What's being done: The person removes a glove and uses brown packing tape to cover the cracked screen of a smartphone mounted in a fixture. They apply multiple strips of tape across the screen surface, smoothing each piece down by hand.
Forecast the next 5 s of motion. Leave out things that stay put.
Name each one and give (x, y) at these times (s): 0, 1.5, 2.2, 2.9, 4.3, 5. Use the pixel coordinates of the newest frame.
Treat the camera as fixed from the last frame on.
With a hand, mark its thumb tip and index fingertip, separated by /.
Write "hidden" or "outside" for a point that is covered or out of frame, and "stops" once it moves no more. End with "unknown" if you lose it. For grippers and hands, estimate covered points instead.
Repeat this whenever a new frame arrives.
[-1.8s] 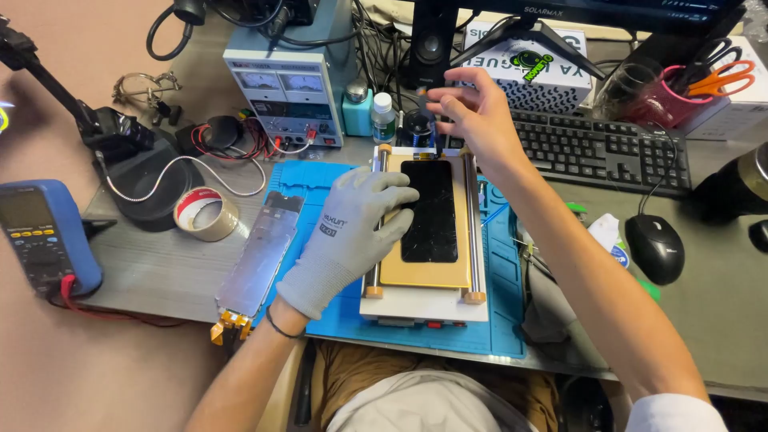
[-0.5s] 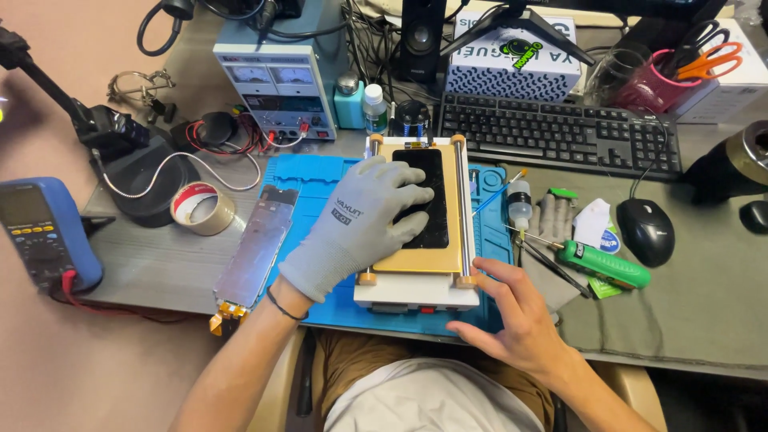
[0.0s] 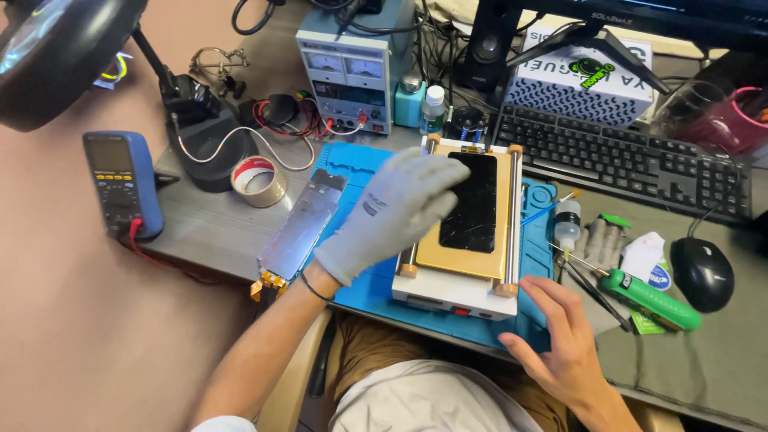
brown packing tape roll: (258, 181) (643, 258) (716, 232) (720, 255) (720, 255) (690, 261)
grey work glove: (394, 209) (565, 351) (550, 374) (593, 333) (695, 350) (605, 235)
left hand: (453, 195)/(467, 173) (591, 356)/(589, 332) (573, 373)/(614, 364) (578, 315)/(630, 311) (679, 343)/(714, 283) (514, 365)/(535, 332)
right hand: (505, 335)/(528, 284) (675, 298)/(632, 229) (687, 244)/(720, 216) (645, 277)/(631, 276) (750, 224)/(726, 251) (656, 255)/(649, 247)

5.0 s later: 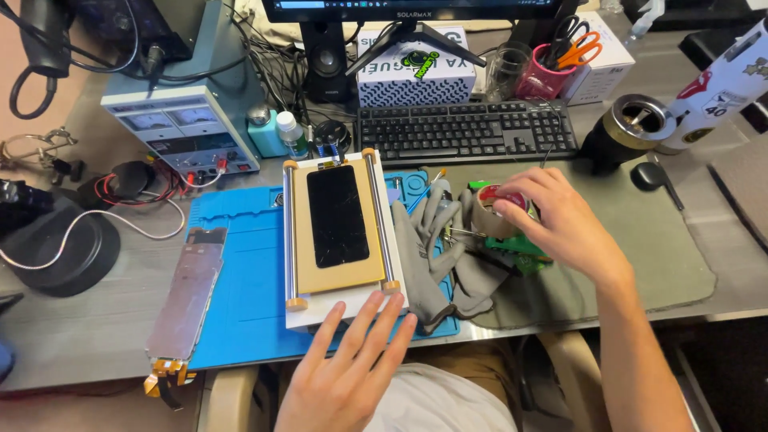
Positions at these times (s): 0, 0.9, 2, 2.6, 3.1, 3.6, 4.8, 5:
brown packing tape roll: (498, 211) (375, 268) (368, 282) (378, 276) (396, 295) (391, 297) (384, 286) (375, 288)
left hand: (398, 357)/(411, 318) (418, 307)/(373, 232) (402, 315)/(380, 257) (404, 318)/(374, 228) (408, 337)/(396, 257) (411, 345)/(398, 276) (388, 299)/(381, 269) (392, 301)/(388, 292)
right hand: (497, 208)/(495, 202) (441, 291)/(430, 285) (420, 313)/(401, 280) (429, 318)/(416, 304) (429, 337)/(404, 320) (438, 329)/(414, 306) (425, 319)/(408, 290) (410, 324)/(394, 297)

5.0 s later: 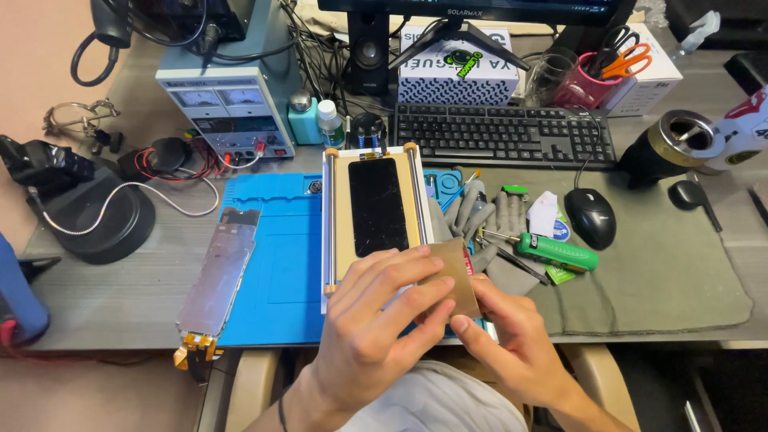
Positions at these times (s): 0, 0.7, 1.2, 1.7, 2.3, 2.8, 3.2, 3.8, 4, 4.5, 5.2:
brown packing tape roll: (451, 280) (453, 275) (459, 272) (468, 273) (472, 269) (474, 268) (467, 269) (473, 266) (468, 272) (456, 292) (453, 279)
left hand: (449, 296)/(447, 286) (456, 303)/(453, 297) (459, 300)/(462, 297) (459, 308)/(466, 307) (457, 300)/(461, 293) (445, 292)/(439, 290) (436, 297)/(436, 299) (450, 293)/(450, 281) (442, 286)/(440, 283) (411, 284)/(421, 299) (400, 273)/(404, 286)
right hand: (457, 320)/(440, 293) (451, 323)/(438, 303) (454, 317)/(446, 293) (456, 323)/(449, 294) (454, 316)/(451, 282) (456, 305)/(448, 280) (451, 308)/(449, 282) (453, 314)/(458, 292) (447, 318)/(452, 289) (436, 336)/(448, 323) (439, 320)/(454, 315)

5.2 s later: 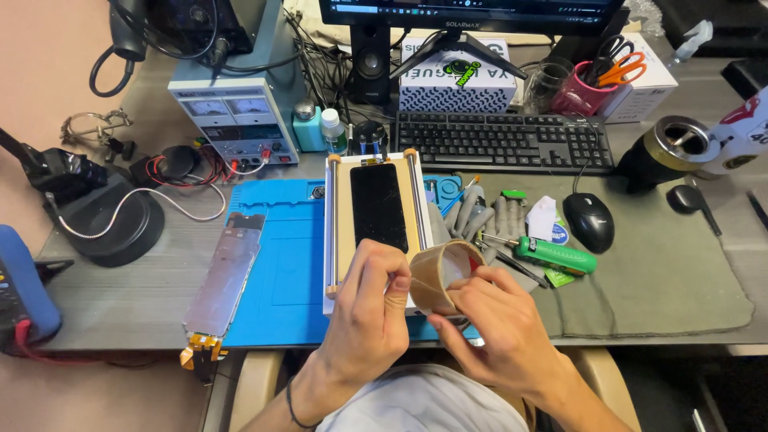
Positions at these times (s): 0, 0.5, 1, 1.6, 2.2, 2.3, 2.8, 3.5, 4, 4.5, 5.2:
brown packing tape roll: (448, 277) (450, 279) (471, 290) (471, 286) (475, 271) (477, 272) (469, 291) (404, 300) (417, 322) (419, 313) (402, 302)
left hand: (397, 271)/(400, 283) (357, 244)/(360, 256) (335, 233)/(338, 236) (335, 227)/(339, 235) (349, 229)/(344, 223) (350, 230)/(342, 219) (338, 218)/(338, 228) (384, 154)/(379, 160) (392, 145)/(383, 154) (393, 149)/(384, 158) (396, 158)/(380, 159)
right hand: (435, 317)/(450, 312) (435, 307)/(458, 308) (467, 287)/(495, 315) (454, 282)/(492, 313) (456, 267)/(498, 291) (457, 268)/(498, 291) (464, 306)/(478, 313) (426, 341)/(419, 307) (426, 351)/(421, 319) (429, 340)/(423, 318) (412, 342)/(412, 298)

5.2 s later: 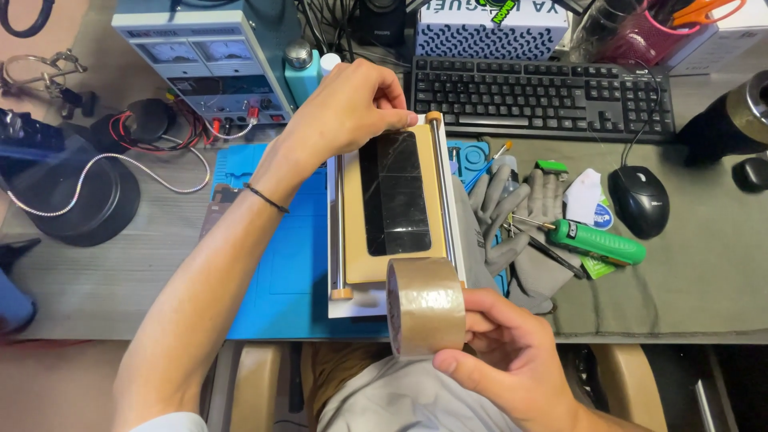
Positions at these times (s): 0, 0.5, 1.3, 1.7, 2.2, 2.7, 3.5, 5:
left hand: (418, 122)/(399, 123) (419, 126)/(398, 127) (419, 127)/(397, 128) (416, 124)/(401, 106) (414, 158)/(406, 155) (420, 184)/(406, 163) (433, 239)/(421, 191) (429, 362)/(396, 277)
right hand: (440, 362)/(439, 305) (443, 360)/(442, 301) (442, 363)/(445, 299) (442, 361)/(445, 298) (443, 357)/(445, 303) (442, 358)/(445, 305) (441, 358)/(444, 310) (558, 192)/(554, 192)

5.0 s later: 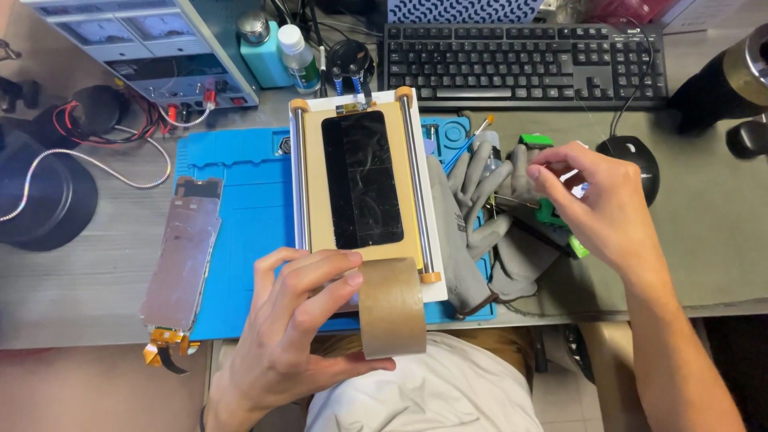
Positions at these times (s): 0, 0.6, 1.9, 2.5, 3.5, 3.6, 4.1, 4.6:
brown packing tape roll: (390, 307) (392, 308) (400, 308) (402, 315) (385, 298) (383, 298) (387, 298) (368, 292)
small razor blade: hidden hidden hidden hidden (581, 115) (569, 119) (406, 230) (354, 240)
white cleaning cloth: (576, 185) (576, 185) (567, 157) (558, 172) (508, 159) stops
left hand: (397, 363)/(353, 280) (394, 362)/(350, 285) (402, 362)/(358, 280) (391, 341)/(367, 287) (356, 358)/(364, 274) (352, 355)/(365, 272) (350, 355)/(340, 261) (316, 333)/(319, 207)
right hand: (537, 171)/(532, 172) (542, 228)/(551, 225) (550, 161)/(550, 146) (558, 150)/(558, 141) (585, 123)/(596, 118) (575, 126)/(583, 121) (424, 235)/(412, 216) (370, 245)/(363, 236)

